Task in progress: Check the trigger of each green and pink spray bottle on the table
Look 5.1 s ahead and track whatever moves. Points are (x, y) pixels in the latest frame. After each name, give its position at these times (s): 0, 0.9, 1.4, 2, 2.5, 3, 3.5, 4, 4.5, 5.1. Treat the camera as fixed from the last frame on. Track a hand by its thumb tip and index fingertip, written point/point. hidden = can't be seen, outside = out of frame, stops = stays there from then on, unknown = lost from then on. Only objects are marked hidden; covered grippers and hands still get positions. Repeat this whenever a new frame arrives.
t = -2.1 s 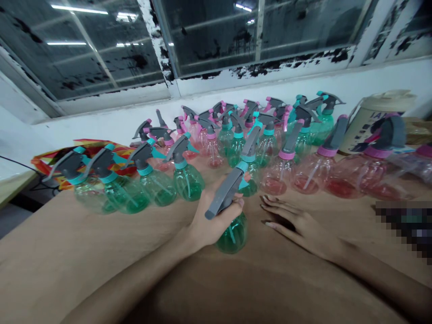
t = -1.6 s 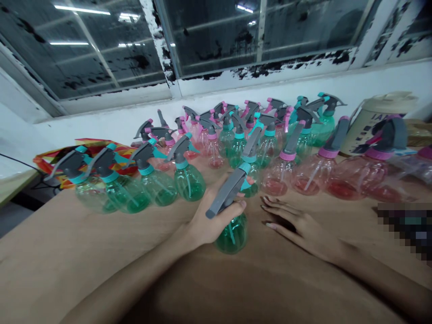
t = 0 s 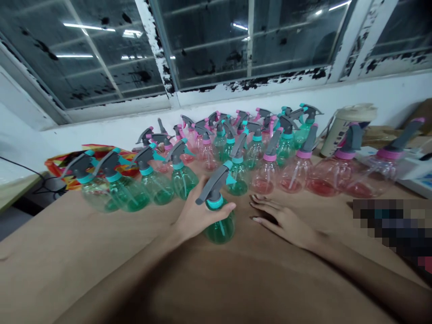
green spray bottle: hidden (208, 182) (210, 175) stops
green spray bottle: (238, 171) (238, 171) (238, 171) (236, 171) (238, 177) (224, 239) (210, 263) (217, 227) (218, 220) (221, 218)
right hand: (257, 221)/(249, 204) (257, 221)/(250, 205) (259, 203)/(254, 193) (230, 174)/(245, 163) (231, 179)/(247, 172) (222, 238)/(244, 215) (238, 246)/(235, 218) (255, 232)/(247, 209) (255, 232)/(247, 209) unknown

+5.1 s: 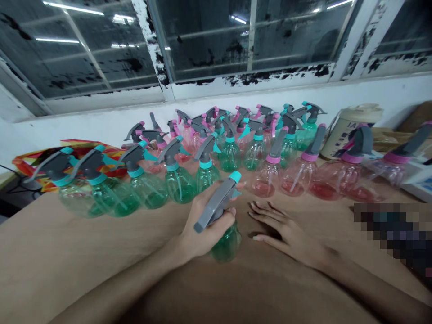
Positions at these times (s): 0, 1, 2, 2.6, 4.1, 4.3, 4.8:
left hand: (234, 208)/(243, 187) (231, 210)/(236, 209) (232, 211)/(244, 196) (229, 211)/(236, 206) (233, 206)/(238, 199) (233, 206)/(232, 205) (231, 207)/(237, 192)

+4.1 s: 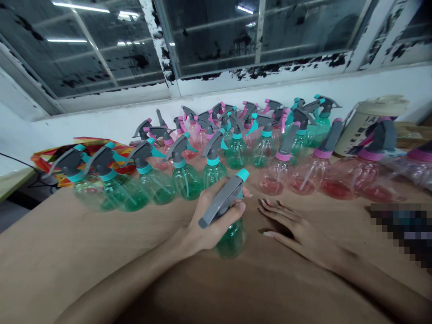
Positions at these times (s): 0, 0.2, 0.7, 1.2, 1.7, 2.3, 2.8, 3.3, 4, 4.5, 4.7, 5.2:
green spray bottle: (229, 229) (228, 230) (230, 228) (231, 228) (230, 229) (231, 229) (227, 233) (228, 227) (246, 176) (244, 167) stops
left hand: (243, 203)/(247, 196) (242, 203)/(241, 202) (240, 204)/(246, 189) (242, 202)/(249, 188) (241, 203)/(243, 199) (243, 199)/(247, 183) (249, 205)/(245, 186) (240, 219)/(231, 185) (209, 225)/(211, 213) (209, 223)/(211, 212) (208, 222)/(210, 211) (207, 220)/(210, 209)
right hand: (268, 234)/(259, 209) (268, 234)/(259, 209) (269, 235)/(260, 207) (268, 234)/(259, 207) (269, 234)/(260, 207) (268, 234)/(259, 207) (226, 260)/(238, 207) (223, 241)/(235, 204) (237, 186)/(254, 165) (238, 179)/(253, 159) (239, 181)/(256, 157) (274, 171)/(292, 156)

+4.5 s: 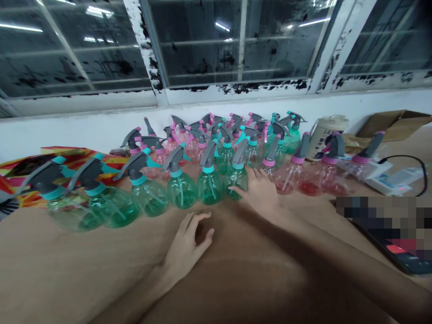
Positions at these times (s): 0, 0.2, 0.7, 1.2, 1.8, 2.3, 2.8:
pink spray bottle: (267, 169) (267, 169) (265, 174) (272, 183) (256, 231) (238, 233) (239, 225)
left hand: (208, 230)/(210, 219) (208, 228)/(209, 218) (207, 226)/(208, 216) (219, 227)/(220, 218) (273, 220)/(259, 185) (238, 208)/(244, 196) (243, 206)/(247, 196)
right hand: (232, 185)/(244, 166) (234, 187)/(247, 165) (263, 176)/(276, 162) (265, 187)/(277, 176) (237, 246)/(252, 220) (248, 255)/(246, 215) (262, 220)/(257, 198)

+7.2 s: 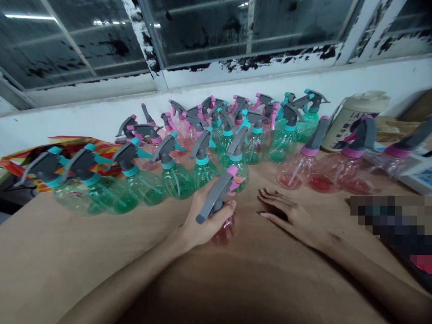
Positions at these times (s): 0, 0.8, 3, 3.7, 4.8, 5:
pink spray bottle: (224, 223) (223, 223) (242, 241) (273, 201) (267, 165) (268, 165)
left hand: (232, 202)/(237, 190) (231, 200)/(237, 190) (263, 215)/(259, 193) (260, 239)/(252, 197) (238, 233)/(242, 211) (237, 232)/(242, 211)
right hand: (266, 216)/(258, 196) (265, 216)/(259, 196) (254, 266)/(251, 217) (272, 217)/(278, 188) (263, 172)/(276, 151) (273, 173)/(283, 153)

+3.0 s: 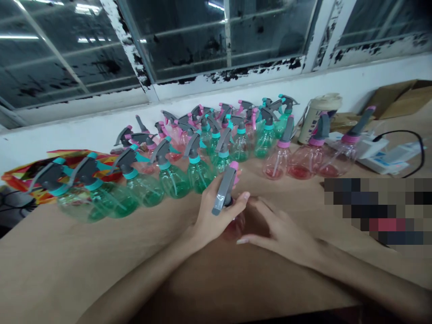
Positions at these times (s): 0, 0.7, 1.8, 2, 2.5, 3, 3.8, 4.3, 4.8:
pink spray bottle: (231, 219) (257, 188) (252, 159) stops
pink spray bottle: (278, 158) (278, 158) (278, 158) (278, 158) (278, 158) (280, 160) (258, 221) (238, 220) (238, 212)
left hand: (246, 196)/(243, 180) (248, 219)/(239, 185) (231, 220)/(233, 200) (230, 220)/(233, 200) (229, 218)/(231, 199) (231, 218)/(233, 200) (278, 210)/(264, 177) (244, 194)/(246, 187) (245, 191)/(246, 187)
right hand: (243, 239)/(239, 202) (256, 200)/(260, 176) (248, 166)/(258, 147) (256, 165)/(263, 148) (281, 159)/(294, 143) (278, 158)/(289, 150) (247, 235)/(261, 209) (254, 217)/(250, 197) (263, 205)/(258, 190)

